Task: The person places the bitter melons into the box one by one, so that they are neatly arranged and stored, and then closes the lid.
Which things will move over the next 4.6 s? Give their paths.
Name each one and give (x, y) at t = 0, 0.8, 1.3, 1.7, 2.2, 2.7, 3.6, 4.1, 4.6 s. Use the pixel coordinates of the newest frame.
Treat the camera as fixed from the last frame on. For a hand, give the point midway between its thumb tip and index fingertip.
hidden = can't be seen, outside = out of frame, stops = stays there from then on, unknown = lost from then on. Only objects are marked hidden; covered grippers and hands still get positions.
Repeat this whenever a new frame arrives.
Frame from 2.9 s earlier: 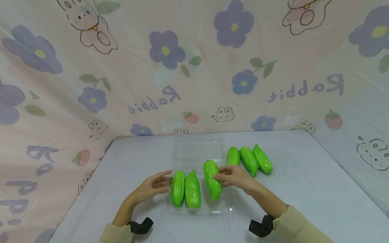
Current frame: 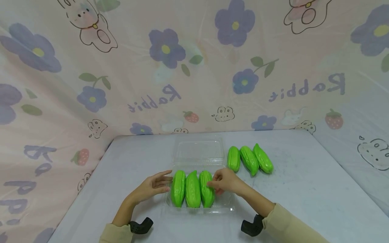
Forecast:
right hand: (212, 187) (218, 180) (225, 178) (233, 174) (246, 167) (252, 162) (263, 153) (266, 149) (267, 146)

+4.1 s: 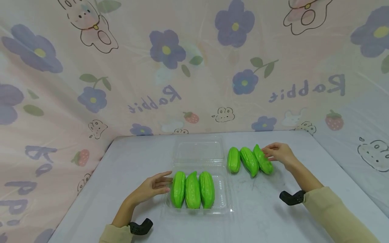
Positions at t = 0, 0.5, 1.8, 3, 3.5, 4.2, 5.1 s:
right hand: (266, 150) (267, 146) (267, 152) (265, 153) (266, 156) (265, 155) (263, 158)

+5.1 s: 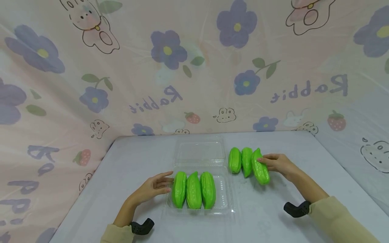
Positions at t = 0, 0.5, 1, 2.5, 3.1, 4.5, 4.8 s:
green bitter melon: (260, 167) (255, 171) (252, 173) (241, 177) (237, 177) (225, 178) (224, 180)
right hand: (264, 159) (259, 162) (256, 164) (245, 167) (241, 167) (230, 170) (228, 172)

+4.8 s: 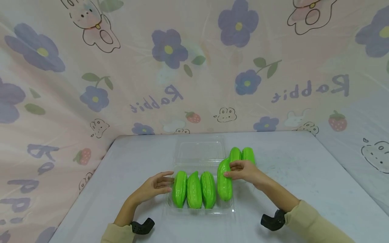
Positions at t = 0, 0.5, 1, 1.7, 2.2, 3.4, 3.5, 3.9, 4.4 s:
right hand: (228, 172) (226, 174) (224, 177) (223, 175) (223, 176) (235, 166) (237, 164) (244, 157) (252, 151)

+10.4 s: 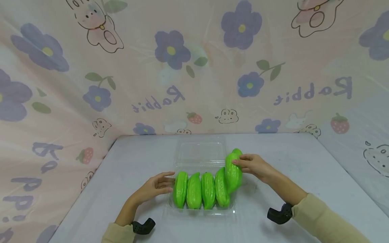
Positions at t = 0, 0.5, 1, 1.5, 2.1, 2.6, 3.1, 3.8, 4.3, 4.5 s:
green bitter melon: (233, 172) (226, 174) (217, 177) (210, 179) (201, 181) (194, 182) (189, 183) (183, 184) stops
right hand: (238, 161) (232, 162) (223, 165) (216, 166) (206, 168) (199, 170) (194, 171) (188, 172) stops

